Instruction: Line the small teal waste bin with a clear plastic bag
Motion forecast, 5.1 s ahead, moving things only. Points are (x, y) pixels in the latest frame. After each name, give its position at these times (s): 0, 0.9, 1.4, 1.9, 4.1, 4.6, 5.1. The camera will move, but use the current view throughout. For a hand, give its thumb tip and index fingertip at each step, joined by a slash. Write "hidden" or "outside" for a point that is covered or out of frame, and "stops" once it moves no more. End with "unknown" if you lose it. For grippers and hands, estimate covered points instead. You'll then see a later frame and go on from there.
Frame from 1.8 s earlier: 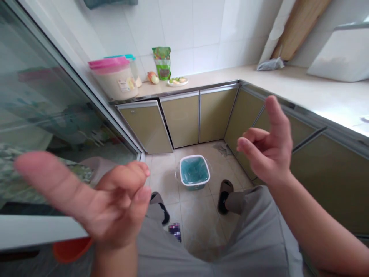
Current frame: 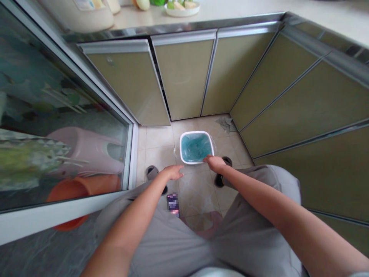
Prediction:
clear plastic bag: (196, 148) (196, 148) (195, 148) (196, 148) (197, 183) (196, 174) (193, 172)
white hinged rim of teal bin: (197, 147) (194, 119) stops
left hand: (183, 176)/(183, 166) (184, 171)/(185, 162) (178, 155)/(178, 154) (178, 152)/(178, 153) (172, 168)/(171, 169) (169, 158)/(168, 156) (172, 158)/(171, 154)
right hand: (210, 162)/(203, 162) (208, 120)/(205, 109) (218, 127)/(218, 118) (215, 147)/(214, 149) (228, 161)/(224, 161) (223, 153)/(222, 154) (214, 124)/(220, 113)

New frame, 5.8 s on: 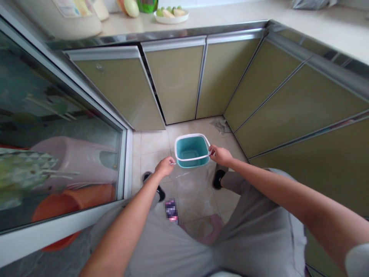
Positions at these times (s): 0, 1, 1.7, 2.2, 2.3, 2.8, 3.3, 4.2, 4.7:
white hinged rim of teal bin: (193, 147) (193, 152) (193, 152) (193, 152) (193, 152) (193, 152) (193, 152) (193, 150) (191, 127)
left hand: (173, 165)/(174, 164) (173, 166)/(175, 166) (183, 180)/(179, 184) (176, 170)/(169, 182) (169, 159)/(165, 175) unknown
right hand: (211, 156)/(209, 152) (219, 168)/(216, 158) (218, 174)/(219, 177) (218, 164)/(226, 174) (225, 149)/(232, 162) unknown

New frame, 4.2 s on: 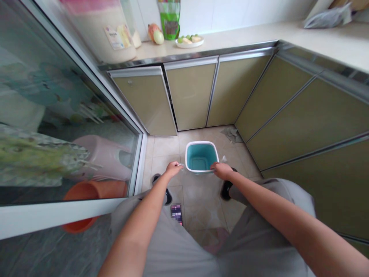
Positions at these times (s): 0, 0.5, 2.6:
clear plastic bag: (201, 186) (202, 185) (220, 227)
white hinged rim of teal bin: (202, 156) (201, 133) (201, 128)
left hand: (183, 166)/(178, 169) (183, 163)/(181, 169) (187, 238)/(172, 238)
right hand: (215, 171)/(211, 171) (214, 127)/(213, 126) outside

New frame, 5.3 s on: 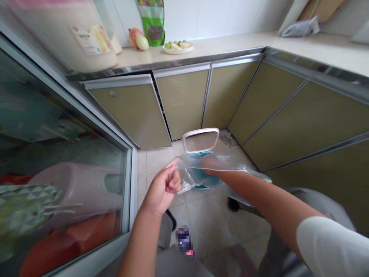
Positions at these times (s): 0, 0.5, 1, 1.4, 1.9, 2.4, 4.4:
clear plastic bag: (208, 172) (204, 156) (205, 162) (205, 167) (205, 170) (202, 172) (205, 170)
left hand: (177, 165)/(180, 161) (188, 153)/(189, 151) (187, 158)/(189, 155) (195, 175)/(199, 171) (188, 186)/(190, 188) (188, 187)/(189, 189) (182, 147)/(183, 148)

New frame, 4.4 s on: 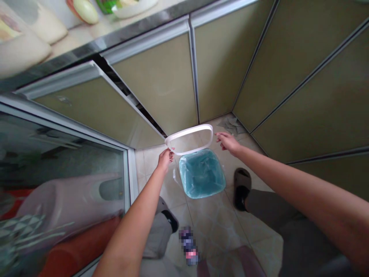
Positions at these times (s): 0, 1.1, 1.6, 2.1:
white hinged rim of teal bin: (190, 139) (202, 172) stops
left hand: (171, 150)/(174, 150) (185, 191)/(180, 174) stops
right hand: (217, 136)/(214, 136) (191, 178)/(190, 169) unknown

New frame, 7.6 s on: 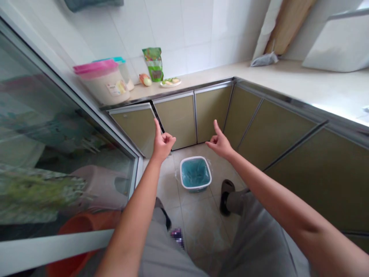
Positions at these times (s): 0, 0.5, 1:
left hand: (178, 144)/(153, 118) (175, 163)/(174, 158) (182, 198)/(183, 193)
right hand: (206, 147)/(218, 122) (205, 170)/(202, 164) (210, 191)/(204, 191)

